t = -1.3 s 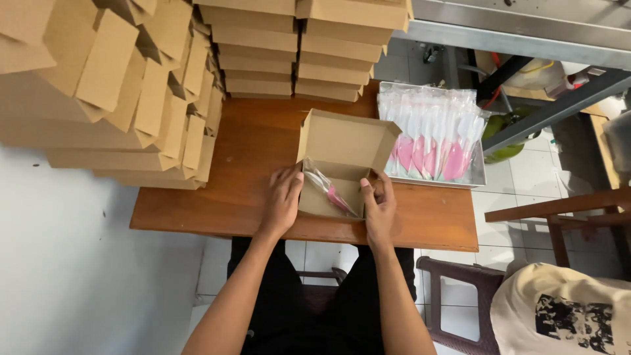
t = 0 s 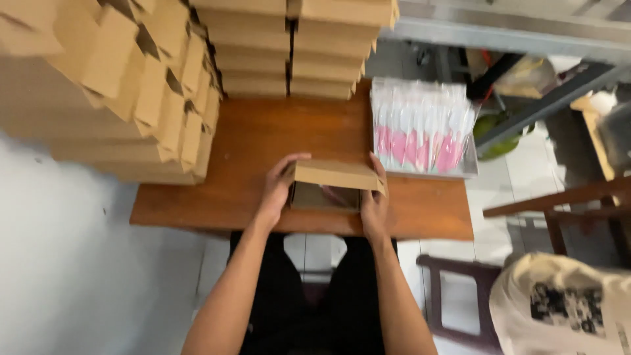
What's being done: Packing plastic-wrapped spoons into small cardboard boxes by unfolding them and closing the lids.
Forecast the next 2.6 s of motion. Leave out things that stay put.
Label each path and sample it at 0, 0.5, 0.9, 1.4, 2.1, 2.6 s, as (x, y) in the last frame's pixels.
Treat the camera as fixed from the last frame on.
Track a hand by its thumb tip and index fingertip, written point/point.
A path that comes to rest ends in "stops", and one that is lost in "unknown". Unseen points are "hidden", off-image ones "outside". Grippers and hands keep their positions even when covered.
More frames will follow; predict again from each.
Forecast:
small brown cardboard box: (330, 185) (326, 185) (324, 183) (318, 173) stops
left hand: (301, 167)/(307, 153) (270, 179)/(292, 151) (296, 194)/(297, 157) (283, 179)/(281, 154) (329, 223)/(307, 161) (328, 214)/(307, 162)
right hand: (366, 173)/(374, 152) (380, 189)/(367, 168) (357, 185)/(361, 169) (337, 197)/(354, 175) (333, 200)/(355, 175) (330, 205)/(348, 179)

